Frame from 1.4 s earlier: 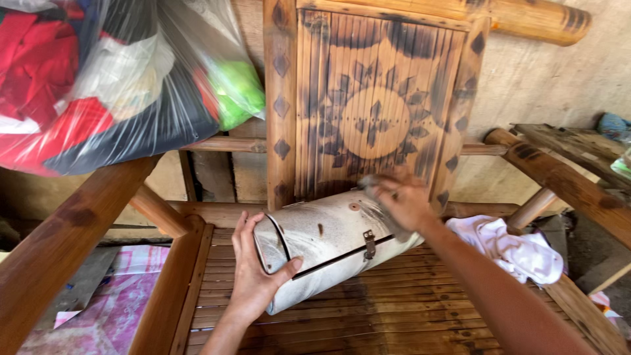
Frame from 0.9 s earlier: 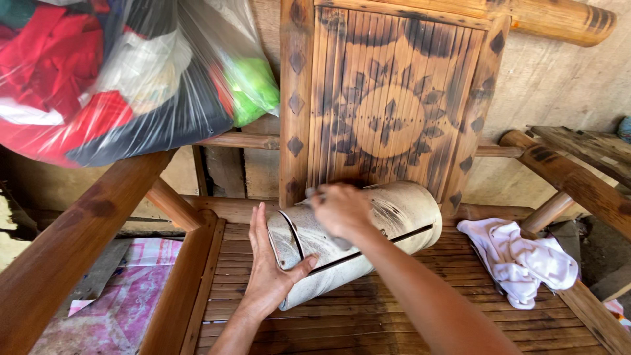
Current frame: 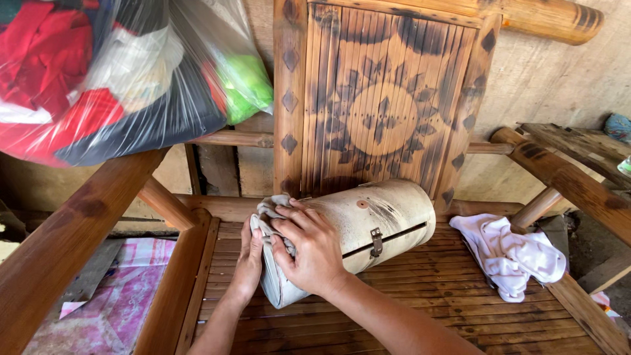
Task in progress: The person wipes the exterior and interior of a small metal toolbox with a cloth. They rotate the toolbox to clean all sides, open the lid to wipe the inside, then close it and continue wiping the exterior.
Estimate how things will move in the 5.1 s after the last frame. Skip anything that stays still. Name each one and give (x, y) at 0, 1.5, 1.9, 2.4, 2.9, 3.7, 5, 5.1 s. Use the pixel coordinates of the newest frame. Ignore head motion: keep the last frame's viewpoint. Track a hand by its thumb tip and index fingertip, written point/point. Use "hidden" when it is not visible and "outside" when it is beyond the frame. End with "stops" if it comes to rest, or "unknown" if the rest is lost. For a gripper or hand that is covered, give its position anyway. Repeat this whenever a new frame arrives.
white cylindrical metal toolbox: (350, 235) (347, 238) (347, 235) (337, 240) (337, 230) (369, 264) (390, 258) (384, 256)
gray wiping cloth: (273, 219) (281, 218) (281, 217) (369, 205) (365, 193) (396, 195) (400, 179) (398, 179)
left hand: (255, 230)/(252, 214) (256, 231)/(253, 216) (255, 231)/(250, 217) (257, 233)/(249, 224) (262, 234)/(262, 243) (323, 290)/(305, 314) (314, 257)/(322, 238) (304, 252)/(305, 234)
right hand: (280, 240)/(278, 222) (280, 246)/(281, 225) (280, 248)/(282, 227) (356, 196)/(367, 181) (360, 175)/(361, 174) (393, 187)/(391, 185) (386, 179)/(401, 176) (371, 191)/(383, 198)

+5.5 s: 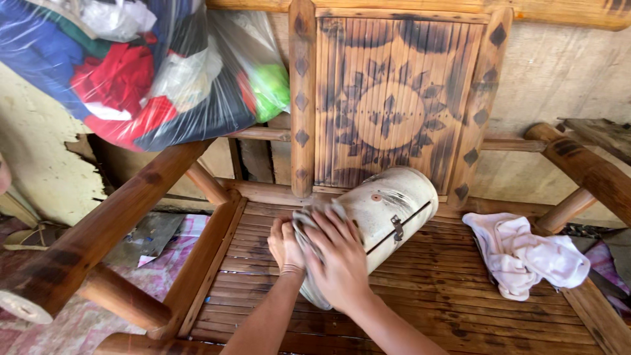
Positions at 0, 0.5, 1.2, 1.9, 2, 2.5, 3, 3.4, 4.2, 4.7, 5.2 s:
gray wiping cloth: (317, 225) (303, 246) (324, 256) (278, 227) (278, 227) (364, 188) (366, 200) (412, 187) (425, 219) (420, 221) (409, 228)
left hand: (286, 223)/(292, 219) (275, 222)/(276, 217) (292, 217)/(292, 223) (276, 226)/(278, 219) (276, 225)/(278, 217) (327, 222)/(319, 204) (334, 225)/(328, 206) (350, 234)/(326, 209) stops
right hand: (309, 247)/(306, 227) (268, 219)/(290, 232) (338, 295)/(325, 277) (273, 215)/(295, 229) (274, 213)/(295, 229) (367, 184)/(371, 195) (348, 206)/(359, 188) (418, 172)/(430, 160) (427, 216)/(425, 208) (419, 222)/(405, 223) (411, 226)/(408, 217)

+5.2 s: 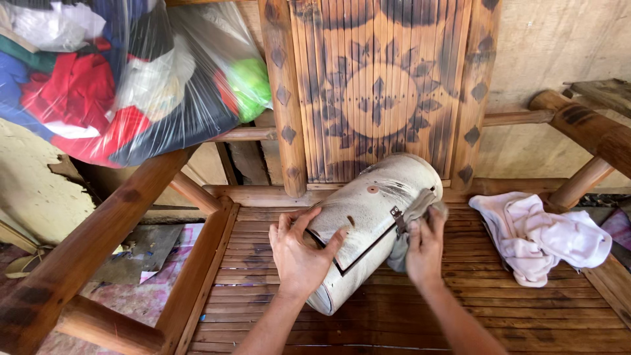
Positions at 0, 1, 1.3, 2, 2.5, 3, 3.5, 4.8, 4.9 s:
white cylindrical metal toolbox: (371, 227) (368, 228) (368, 229) (370, 230) (368, 230) (369, 230) (368, 229) (358, 228) (358, 228)
gray wiping cloth: (412, 222) (429, 224) (369, 281) (359, 287) (358, 287) (334, 234) (365, 184) (387, 176) (386, 176)
left hand: (342, 235)/(316, 211) (340, 234)/(314, 212) (339, 233)/(313, 211) (338, 233)/(314, 211) (340, 233)/(314, 212) (328, 231)/(312, 211) (317, 227)/(315, 208) (306, 225)/(304, 216) (306, 225)/(304, 216)
right hand: (414, 220)/(411, 210) (416, 229)/(413, 227) (359, 290)/(359, 276) (359, 297)/(348, 274) (355, 298)/(352, 275) (342, 210)/(342, 206) (355, 168)/(364, 187) (388, 156)/(389, 154) (389, 155)/(389, 155)

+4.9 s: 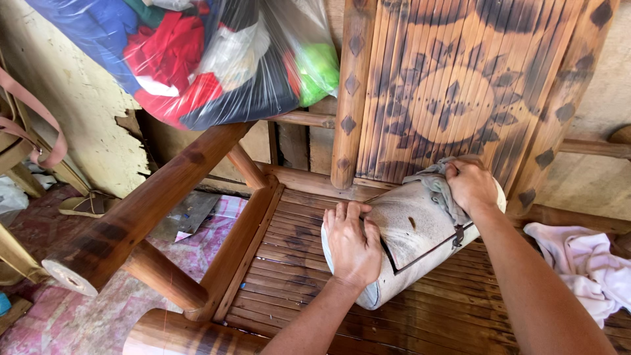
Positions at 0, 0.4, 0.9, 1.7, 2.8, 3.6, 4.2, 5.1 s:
white cylindrical metal toolbox: (421, 234) (420, 235) (416, 233) (412, 231) (427, 228) (421, 231) (418, 228) (432, 241)
gray wiping cloth: (441, 185) (440, 187) (437, 178) (446, 181) (367, 244) (337, 242) (339, 254) (383, 278)
left hand: (367, 221)/(365, 212) (367, 223)/(364, 212) (367, 224)/(364, 212) (364, 225)/(356, 197) (342, 220)/(328, 210) (344, 226)/(327, 217) (316, 242)/(317, 233) (332, 238)/(343, 266)
right hand: (449, 165)/(447, 165) (447, 166)/(447, 166) (440, 173)/(442, 191) (465, 166)/(464, 169) (385, 229)/(379, 227) (332, 233)/(336, 218) (343, 233)/(343, 244) (380, 270)/(383, 242)

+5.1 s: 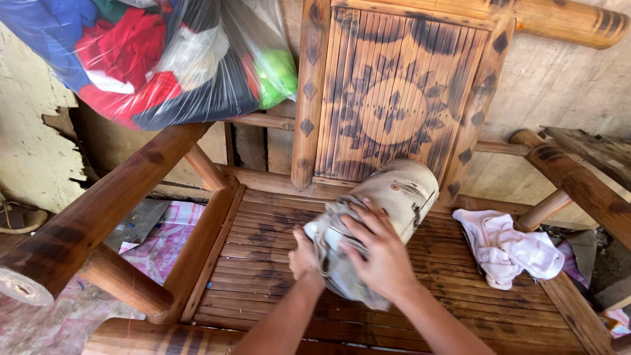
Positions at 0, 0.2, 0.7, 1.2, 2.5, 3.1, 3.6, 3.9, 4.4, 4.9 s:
white cylindrical metal toolbox: (383, 223) (375, 224) (396, 241) (384, 223) (394, 220) (390, 219) (396, 218) stops
gray wiping cloth: (345, 251) (355, 256) (328, 239) (381, 276) (336, 236) (335, 261) (336, 241) (309, 229) (330, 267) (356, 257)
left hand: (296, 227)/(306, 253) (308, 236)/(322, 249) (295, 244)/(314, 235) (420, 288)/(413, 252) (338, 228)/(311, 211) (349, 249)/(320, 238) (327, 220)/(298, 206) (294, 204)/(302, 212) (314, 258)/(314, 253) (356, 247)/(319, 236)
right hand: (342, 245)/(344, 220) (366, 259)/(363, 234) (330, 275)/(316, 242) (370, 189)/(364, 190) (361, 195)/(361, 192) (362, 195)/(361, 191) (360, 194)/(360, 190) (362, 193)/(362, 190) (365, 194)/(363, 193) (359, 197)/(362, 187)

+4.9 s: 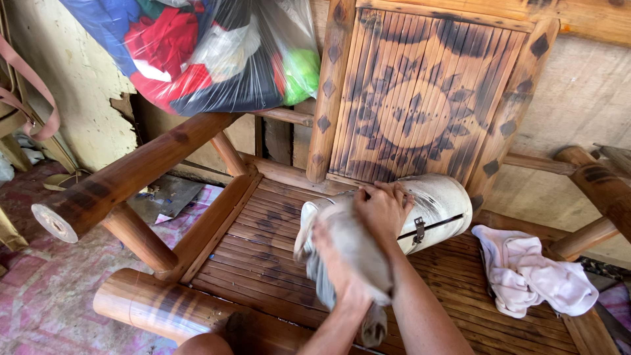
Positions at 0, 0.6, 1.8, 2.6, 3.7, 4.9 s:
gray wiping cloth: (347, 256) (334, 231) (321, 246) (311, 231) (317, 236) (392, 219)
left hand: (348, 247)/(315, 231) (320, 172)/(315, 181) (305, 212)/(306, 214) (301, 198)/(316, 205) (317, 187)/(325, 195) (397, 176)/(409, 154)
right hand: (359, 198)/(365, 189) (376, 204)/(369, 195) (365, 196)/(366, 193) (361, 197)/(363, 195) (363, 195)/(364, 194) (413, 226)/(395, 201)

